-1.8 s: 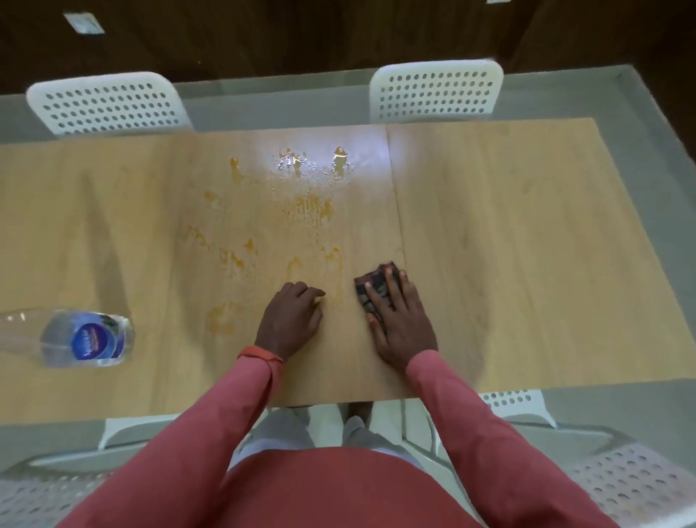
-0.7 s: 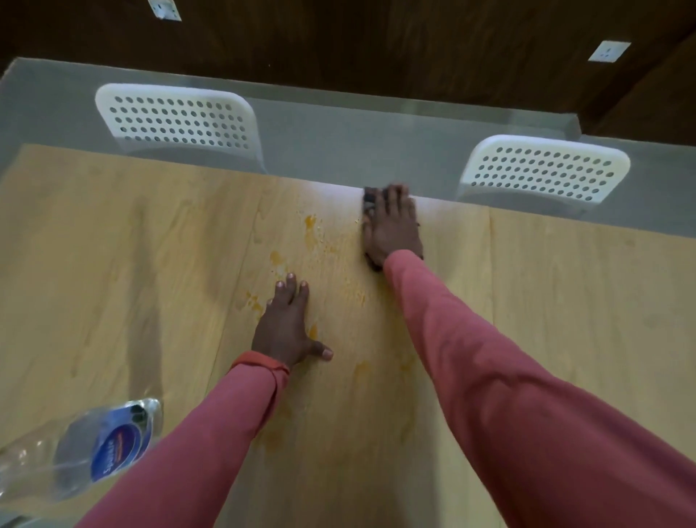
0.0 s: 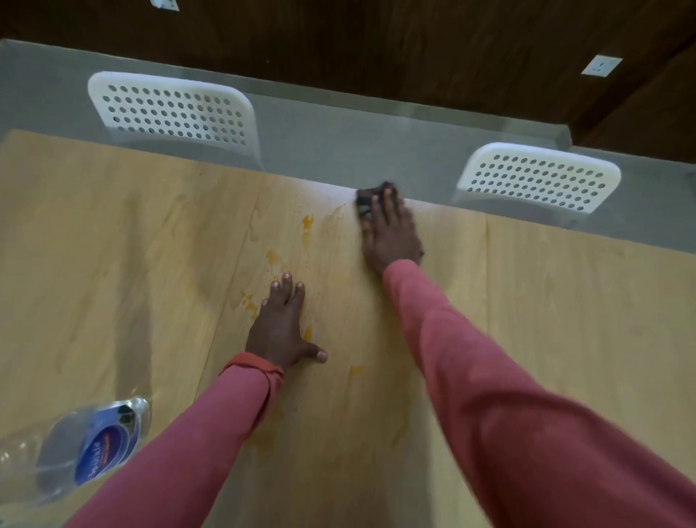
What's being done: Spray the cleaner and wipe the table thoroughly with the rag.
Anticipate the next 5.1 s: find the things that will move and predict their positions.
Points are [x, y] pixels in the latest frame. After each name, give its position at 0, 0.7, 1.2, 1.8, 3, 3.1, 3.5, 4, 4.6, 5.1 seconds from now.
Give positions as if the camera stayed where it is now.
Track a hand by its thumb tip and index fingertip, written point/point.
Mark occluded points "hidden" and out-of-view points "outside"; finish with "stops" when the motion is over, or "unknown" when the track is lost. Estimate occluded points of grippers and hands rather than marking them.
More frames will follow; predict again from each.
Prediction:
dark checked rag: [371, 204] [334, 243] [387, 201] [407, 203] [340, 224] [292, 194] [315, 297] [237, 306] [239, 295] [244, 241]
left hand: [329, 354]/[295, 278] [330, 357]/[297, 278] [329, 356]/[297, 277] [330, 356]/[297, 277] [259, 366]/[192, 303] stops
right hand: [371, 218]/[381, 195] [337, 264]/[344, 234] [385, 215]/[397, 189] [405, 215]/[416, 192] [338, 245]/[344, 219] [293, 214]/[297, 187] [327, 322]/[319, 292] [255, 330]/[241, 300] [256, 320]/[244, 288] [253, 260]/[250, 229]

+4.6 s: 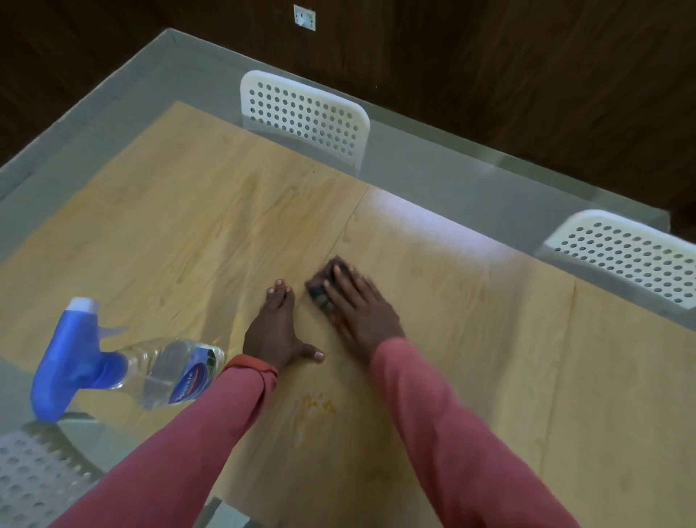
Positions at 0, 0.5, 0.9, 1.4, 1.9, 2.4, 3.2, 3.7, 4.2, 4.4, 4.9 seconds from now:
dark checked rag: [325, 285] [341, 239] [450, 244] [402, 304] [364, 314] [419, 358] outside outside [392, 444] outside outside
left hand: [326, 355]/[284, 281] [326, 355]/[285, 281] [327, 355]/[285, 281] [327, 354]/[286, 281] [327, 357]/[299, 289] [316, 480]/[326, 374] [307, 518]/[319, 453] stops
right hand: [334, 312]/[330, 280] [345, 258]/[348, 230] [447, 256]/[458, 236] [408, 328]/[410, 300] [368, 341]/[370, 307] [418, 387]/[430, 348] outside outside/[385, 525] [403, 481]/[398, 431] outside outside

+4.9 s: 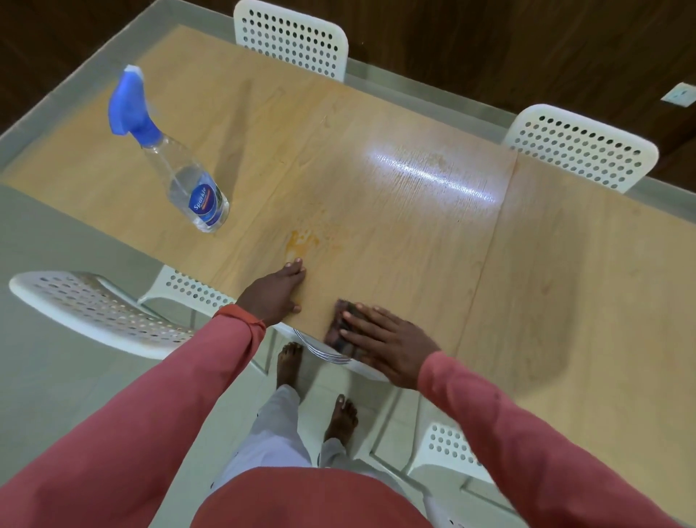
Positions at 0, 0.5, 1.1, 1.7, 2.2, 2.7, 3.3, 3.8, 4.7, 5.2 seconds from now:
dark checked rag: [343, 329] [299, 307] [255, 294] [235, 291] [218, 272] [250, 219] [255, 199] [294, 200] [254, 231] [268, 260]
left hand: [296, 304]/[305, 263] [271, 293]/[267, 254] [232, 287]/[224, 249] [214, 286]/[213, 249] [214, 286]/[213, 249] [215, 286]/[214, 249] [214, 287]/[214, 250] [216, 284]/[215, 248] [236, 269]/[235, 238] [202, 256]/[200, 247]
right hand: [364, 354]/[345, 327] [324, 334]/[308, 307] [286, 321]/[271, 300] [271, 320]/[252, 296] [253, 302]/[240, 277] [272, 246]/[272, 221] [272, 225]/[280, 204] [310, 225]/[317, 201] [278, 259]/[273, 235] [234, 228]/[248, 204]

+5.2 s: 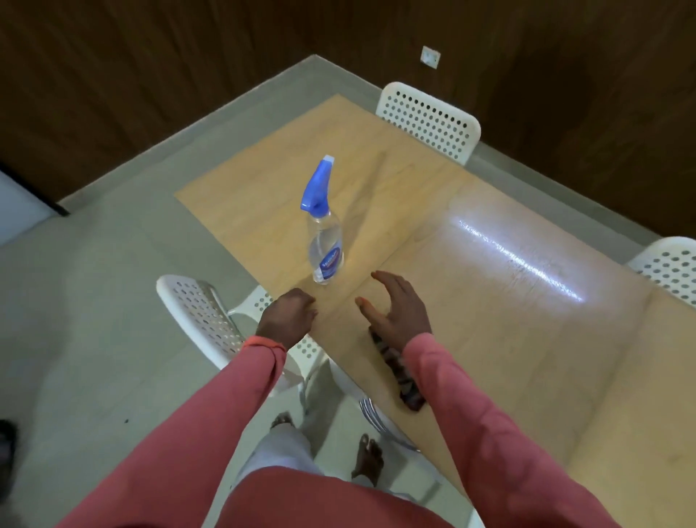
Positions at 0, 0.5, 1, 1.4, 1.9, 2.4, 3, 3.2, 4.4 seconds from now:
clear spray bottle with blue trigger head: [323, 231] [323, 226] [312, 260] [317, 295] [327, 294] [353, 304] [326, 319] [320, 310] [329, 296]
left hand: [314, 309]/[313, 298] [287, 275]/[287, 241] stops
right hand: [359, 300]/[373, 278] [290, 205]/[327, 192] [313, 181]/[316, 209] [303, 201]/[314, 243] [331, 196]/[335, 243] [372, 204]/[364, 247] [305, 220]/[322, 258] [300, 223]/[308, 254] [317, 210]/[328, 242]

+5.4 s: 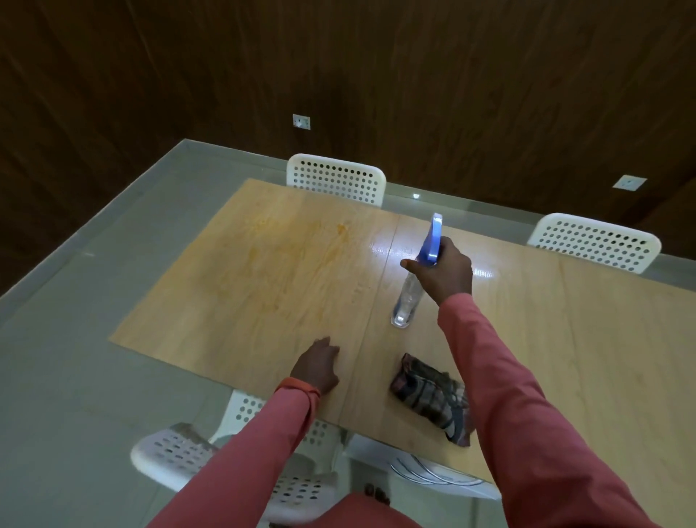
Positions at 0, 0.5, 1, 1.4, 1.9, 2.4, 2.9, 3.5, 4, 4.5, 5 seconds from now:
dark checked rag: [433, 397] [439, 396] [382, 356] [317, 263] [319, 189] [276, 201] [264, 203] [266, 220] [266, 187] [282, 180] [263, 172]
left hand: [335, 373]/[336, 339] [334, 374]/[336, 340] [330, 362]/[328, 336] [276, 312]/[259, 271] [268, 296]/[251, 252] [269, 295]/[252, 250] [268, 294]/[252, 249] [268, 294]/[252, 249] [268, 294]/[253, 250] [269, 295]/[252, 251] [225, 287]/[201, 253]
right hand: [402, 262]/[427, 246] [424, 377]/[419, 364] [384, 385]/[373, 359] [332, 306]/[343, 286] [348, 237]/[364, 225] [297, 255]/[301, 238] [281, 252]/[286, 235] [284, 272]/[289, 253] [287, 229]/[294, 215] [310, 219]/[319, 206] [295, 210]/[306, 198]

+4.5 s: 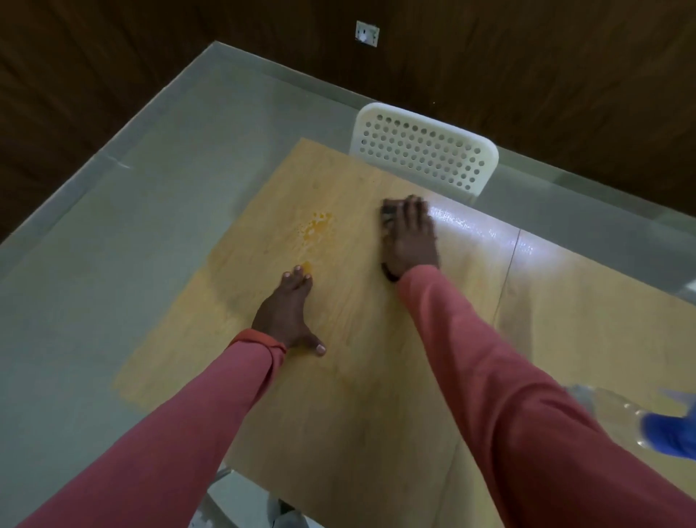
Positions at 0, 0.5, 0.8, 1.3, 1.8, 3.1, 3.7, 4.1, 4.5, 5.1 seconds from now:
dark checked rag: [393, 216] [374, 196] [257, 240] [270, 169] [332, 174] [293, 266] [293, 297] [376, 313] [354, 486] [365, 474]
left hand: [327, 350]/[306, 271] [266, 331]/[234, 266] [265, 331]/[234, 265] [263, 328]/[235, 265] [264, 330]/[235, 267] [263, 332]/[235, 268] [262, 334]/[238, 273] [269, 408]/[260, 338] [261, 466]/[247, 403] [259, 475]/[247, 420]
right hand: [392, 227]/[405, 204] [371, 207]/[386, 186] [266, 254]/[263, 226] [273, 182]/[276, 156] [329, 180]/[338, 160] [300, 282]/[302, 250] [304, 319]/[305, 285] [375, 334]/[387, 303] [376, 523]/[358, 473] [385, 507]/[367, 454]

